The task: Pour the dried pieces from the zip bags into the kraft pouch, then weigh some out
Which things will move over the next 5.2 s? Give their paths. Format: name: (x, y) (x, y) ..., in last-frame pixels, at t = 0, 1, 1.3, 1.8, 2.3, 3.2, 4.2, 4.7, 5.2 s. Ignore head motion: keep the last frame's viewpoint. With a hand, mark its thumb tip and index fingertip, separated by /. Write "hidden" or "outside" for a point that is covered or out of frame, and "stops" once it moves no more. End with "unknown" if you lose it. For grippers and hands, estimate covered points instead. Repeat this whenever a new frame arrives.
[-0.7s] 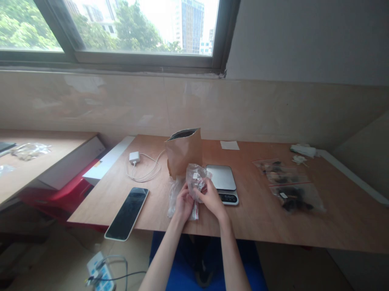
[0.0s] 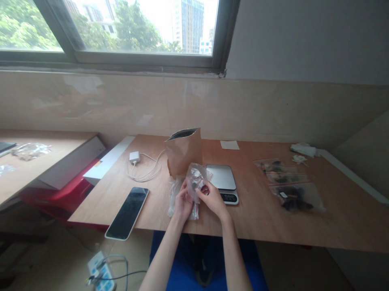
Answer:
clear zip bag with small white label: (197, 180) (192, 184) (191, 185) (191, 186) (191, 186) (220, 186) (203, 197) (196, 194) (191, 199)
clump of dark dried pieces: (204, 189) (202, 128) (188, 129) hidden hidden hidden hidden hidden hidden
left hand: (189, 188)/(187, 178) (189, 186)/(188, 181) (189, 186)/(188, 182) (188, 186)/(188, 183) (190, 189)/(189, 186) (197, 179)/(198, 179) (190, 180)/(186, 184) (183, 179)/(180, 184) (181, 181)/(165, 172)
right hand: (197, 188)/(195, 184) (203, 131)/(202, 126) (191, 129)/(185, 126) (195, 135)/(182, 130) (201, 180)/(199, 177) (231, 178)/(227, 181) (203, 195)/(203, 185) (210, 198)/(204, 193) (274, 204)/(281, 193)

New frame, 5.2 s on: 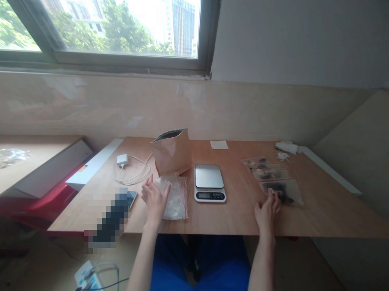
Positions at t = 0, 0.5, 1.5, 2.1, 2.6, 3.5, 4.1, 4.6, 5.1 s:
clear zip bag for tan dried slices: (282, 192) (281, 192) (205, 206) (196, 203) (195, 204) (197, 193) (193, 197) (177, 190) (177, 193)
left hand: (169, 182)/(153, 174) (182, 199)/(179, 187) (201, 195)/(198, 199) (197, 185)/(194, 194) (196, 188)/(194, 197) (180, 183)/(176, 195) (186, 183)/(195, 185) (167, 181)/(177, 179) (172, 187)/(171, 182)
right hand: (259, 199)/(266, 189) (266, 201)/(272, 193) (220, 185)/(218, 193) (197, 194)/(197, 203) (196, 194)/(193, 202) (217, 183)/(222, 197) (213, 183)/(213, 199) (201, 182)/(193, 182) (176, 186)/(173, 174)

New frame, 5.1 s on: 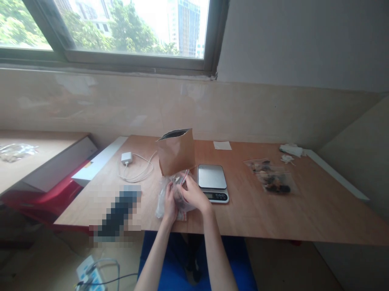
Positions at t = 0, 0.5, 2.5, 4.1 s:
right hand: (180, 185)/(177, 173) (180, 185)/(181, 178) (177, 132)/(173, 126) (180, 188)/(178, 185)

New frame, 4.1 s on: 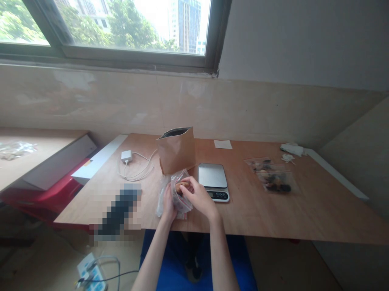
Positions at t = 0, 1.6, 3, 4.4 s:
handful of tan and dark dried slices: (182, 188) (179, 199) (197, 171) (184, 131)
right hand: (181, 187)/(179, 184) (172, 208)/(174, 198) (192, 170)/(197, 166) (174, 133)/(180, 129)

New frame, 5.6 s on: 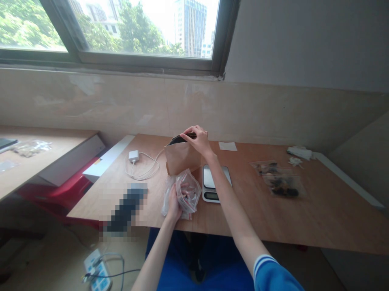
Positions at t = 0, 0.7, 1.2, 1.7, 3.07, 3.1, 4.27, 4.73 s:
handful of tan and dark dried slices: hidden hidden hidden hidden (197, 186) (198, 184) (181, 134) hidden
right hand: (180, 133)/(185, 136) (187, 179)/(185, 185) (188, 209)/(180, 203) (188, 205)/(179, 198) (198, 182)/(195, 176) (199, 180)/(196, 174) (178, 134)/(178, 130) (178, 136)/(176, 130)

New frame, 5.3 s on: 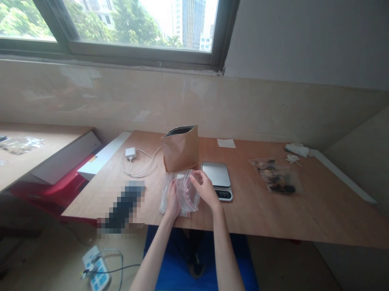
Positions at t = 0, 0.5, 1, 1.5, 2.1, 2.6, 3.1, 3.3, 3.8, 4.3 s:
clear zip bag for tan dried slices: (188, 190) (202, 188) (205, 193) (205, 195) (194, 196) (199, 191) (200, 193) (198, 193) (177, 192) (177, 193)
left hand: (177, 182)/(181, 180) (182, 182)/(181, 178) (176, 179)/(176, 177) (180, 176)/(184, 173) (187, 176)/(187, 174) (186, 181)/(188, 185) (194, 190)/(188, 199) (192, 192)/(187, 200) (171, 188)/(171, 194) (167, 192)/(159, 188)
right hand: (191, 175)/(191, 174) (215, 173)/(213, 173) (218, 172)/(216, 177) (218, 172)/(216, 177) (209, 174)/(206, 175) (217, 173)/(214, 173) (217, 174)/(215, 175) (215, 174)/(213, 175) (227, 176)/(223, 175) (259, 185)/(264, 178)

